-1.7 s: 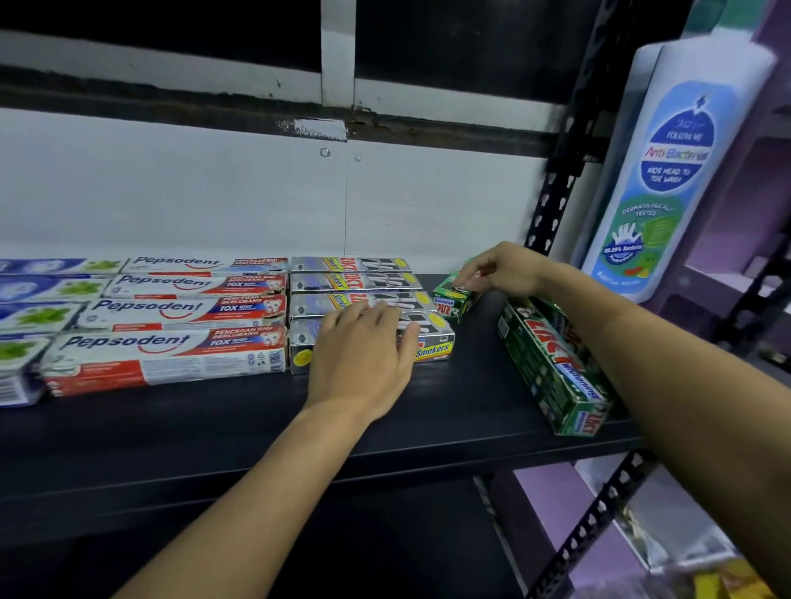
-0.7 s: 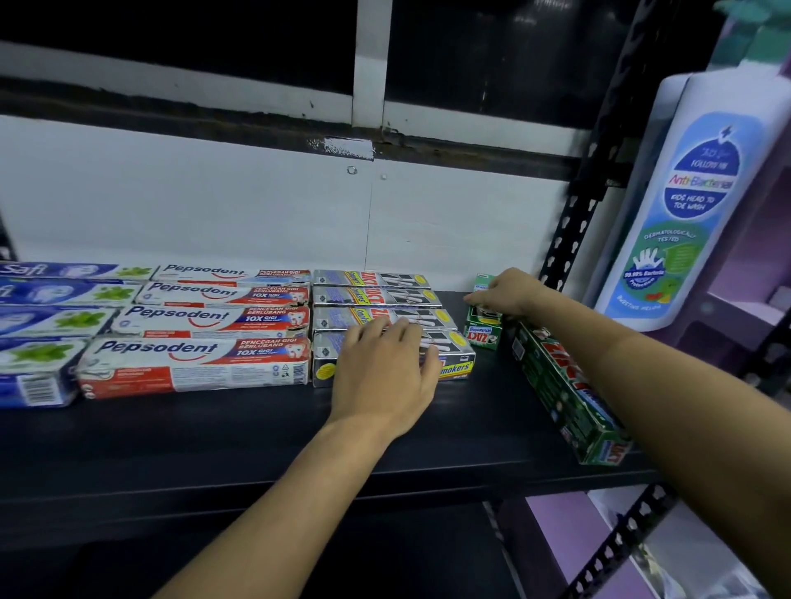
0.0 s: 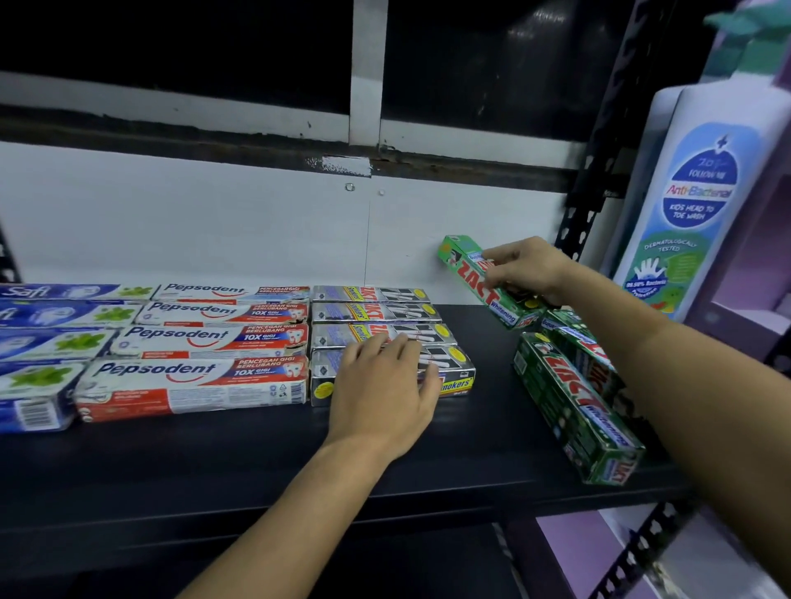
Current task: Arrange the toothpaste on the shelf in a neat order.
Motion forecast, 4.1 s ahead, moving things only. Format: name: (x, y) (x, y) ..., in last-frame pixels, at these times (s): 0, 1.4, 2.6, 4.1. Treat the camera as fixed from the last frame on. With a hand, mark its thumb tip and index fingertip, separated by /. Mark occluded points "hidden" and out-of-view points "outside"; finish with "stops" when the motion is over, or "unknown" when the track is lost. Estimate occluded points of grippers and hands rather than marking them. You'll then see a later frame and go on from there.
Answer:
green Zact toothpaste box: (489, 282) (475, 307) (474, 306) (503, 323)
left hand: (434, 360)/(417, 345) (437, 366)/(416, 346) (438, 364)/(419, 347) (486, 398)/(482, 367)
right hand: (487, 284)/(482, 262) (482, 305)/(467, 288) (482, 305)/(466, 287) (622, 404)/(609, 357)

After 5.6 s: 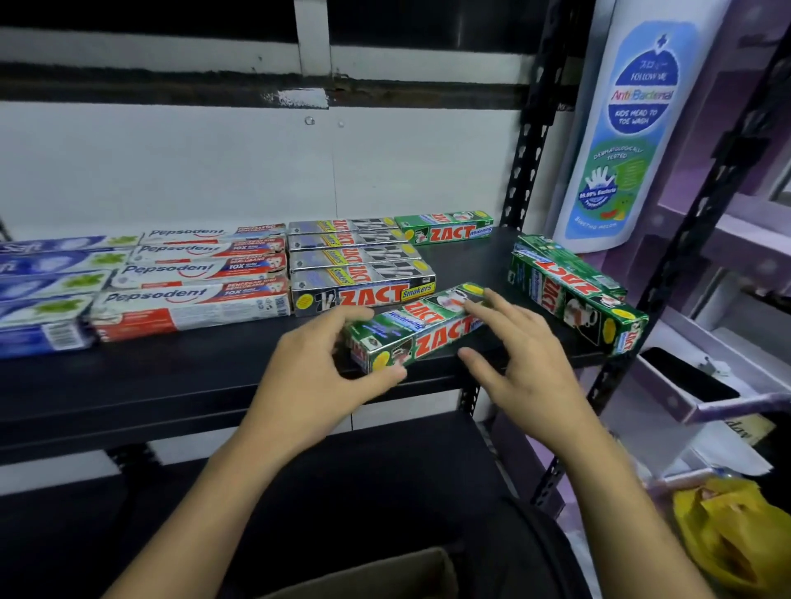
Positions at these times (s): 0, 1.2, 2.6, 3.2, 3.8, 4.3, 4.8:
green Zact toothpaste box: (418, 327) (477, 223) (454, 238) stops
left hand: (406, 371)/(381, 318) (410, 293)/(387, 254) (405, 287)/(384, 255) stops
right hand: (464, 354)/(466, 303) (489, 225)/(478, 201) (437, 244)/(446, 227) (440, 243)/(451, 227) stops

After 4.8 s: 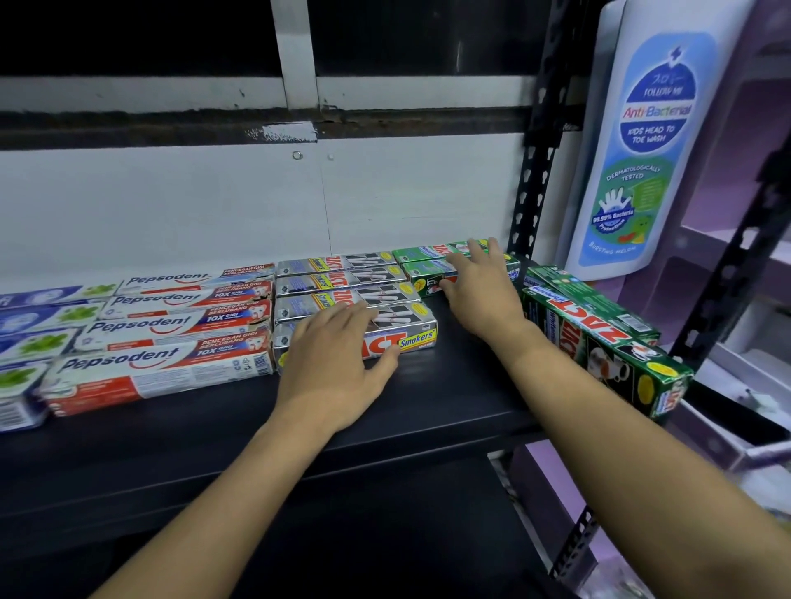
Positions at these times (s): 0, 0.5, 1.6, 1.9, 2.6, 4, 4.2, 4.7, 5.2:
green Zact toothpaste box: (601, 348) (580, 331) (566, 383) (519, 388) (509, 389) (498, 271) (488, 268) (470, 290) (473, 290)
green Zact toothpaste box: (595, 304) (595, 304) (595, 304) (595, 304) (609, 334) (629, 347) stops
left hand: (398, 340)/(376, 303) (400, 344)/(376, 304) (410, 349)/(392, 313) (422, 358)/(414, 327) (444, 399)/(433, 355) (417, 350)/(387, 301) (416, 346)/(383, 296) stops
right hand: (444, 280)/(453, 254) (588, 339)/(595, 307) (637, 415)/(639, 370) (591, 385)/(585, 361) (638, 380)/(620, 344) (519, 279)/(502, 240) (501, 277)/(478, 246) (482, 292)/(457, 274) (473, 300)/(459, 272)

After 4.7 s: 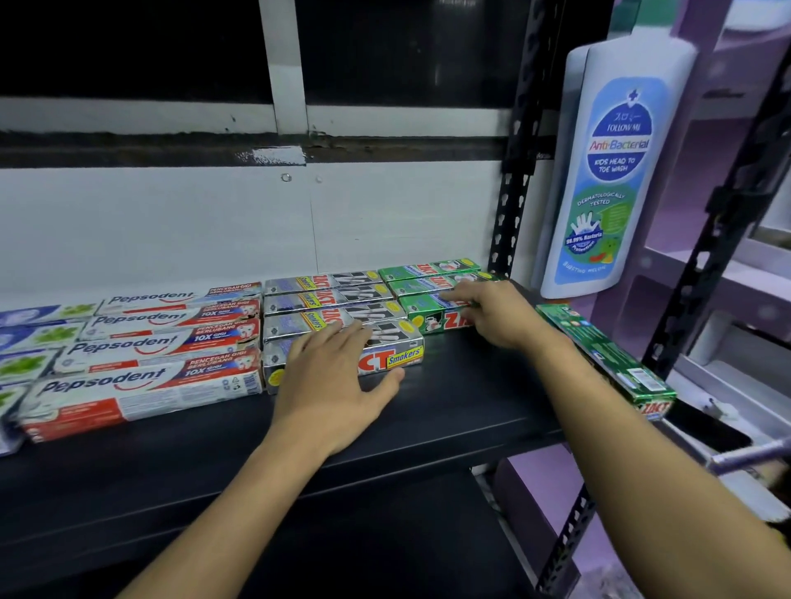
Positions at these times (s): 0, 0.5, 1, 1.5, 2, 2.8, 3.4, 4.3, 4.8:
green Zact toothpaste box: (606, 359) (606, 359) (606, 359) (606, 359) (606, 359) (606, 359) (615, 365) (538, 368) (532, 366)
left hand: (403, 360)/(372, 314) (400, 361)/(373, 315) (403, 363)/(374, 319) (395, 360)/(374, 315) (371, 347)/(376, 320) (370, 345)/(376, 311) (381, 354)/(375, 319) stops
right hand: (466, 309)/(441, 291) (458, 317)/(443, 290) (475, 317)/(448, 291) (475, 313)/(450, 288) (474, 312)/(449, 287) (474, 312)/(450, 286) (532, 324)/(525, 292) (557, 340)/(533, 330) (548, 347)/(524, 337)

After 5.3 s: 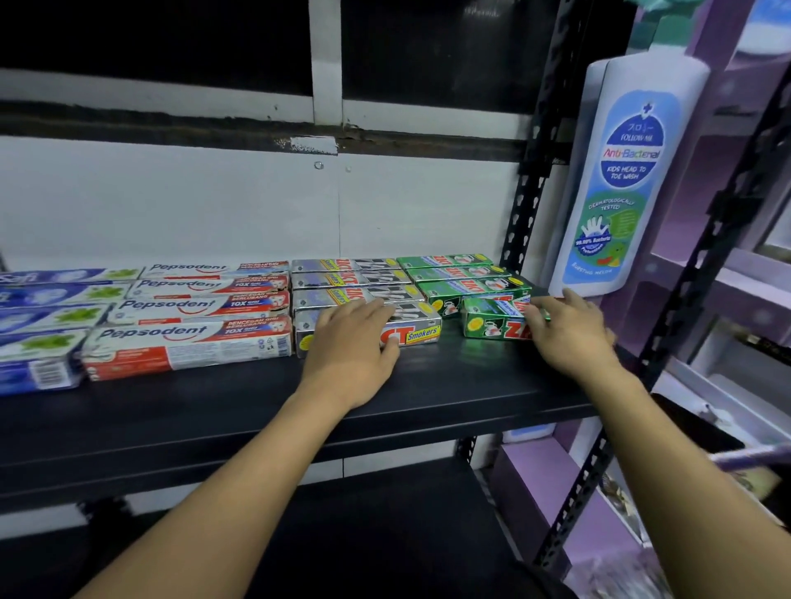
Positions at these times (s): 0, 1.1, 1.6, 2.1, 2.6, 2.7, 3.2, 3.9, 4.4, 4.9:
green Zact toothpaste box: (522, 319) (495, 316) (496, 314) (496, 313) (486, 315) (487, 314) (488, 314) (495, 314) stops
left hand: (399, 330)/(394, 297) (461, 328)/(439, 290) (465, 317)/(445, 296) (466, 320)/(445, 292) (403, 333)/(389, 294) (402, 331)/(391, 291) (399, 331)/(392, 290) (323, 332)/(305, 290) (192, 344)/(198, 319) (196, 377)/(182, 341)
right hand: (529, 306)/(533, 301) (507, 324)/(548, 274) (506, 316)/(560, 268) (508, 316)/(555, 268) (494, 322)/(518, 277) (495, 322)/(510, 284) (496, 320)/(510, 288) (487, 308)/(497, 286) (326, 340)/(322, 305) (308, 375)/(315, 330)

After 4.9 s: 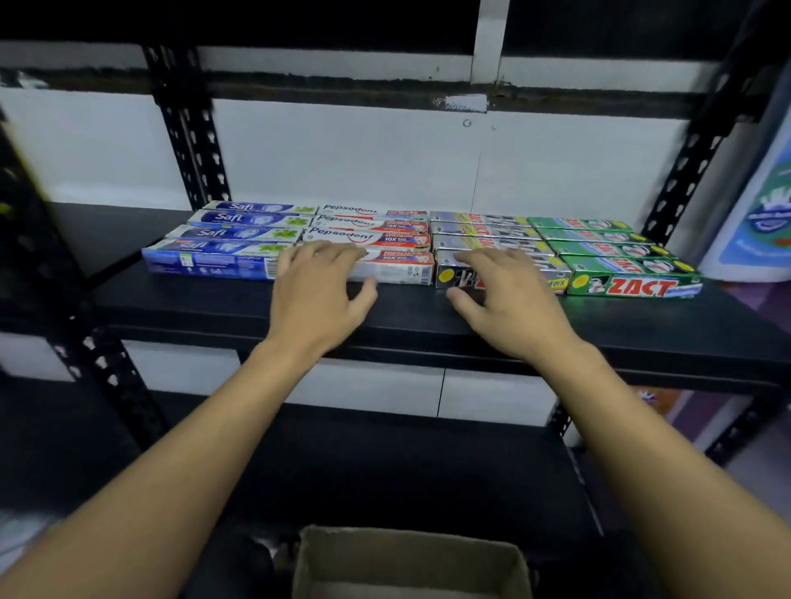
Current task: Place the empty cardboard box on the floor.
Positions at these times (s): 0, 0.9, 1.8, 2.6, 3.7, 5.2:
empty brown cardboard box: (412, 572) outside (425, 592) (658, 596) outside outside
left hand: (372, 279)/(362, 253) outside/(300, 560) (293, 533)/(300, 502) (475, 411)/(487, 390) outside outside
right hand: (453, 292)/(459, 259) outside/(516, 598) (562, 568)/(550, 527) outside unknown

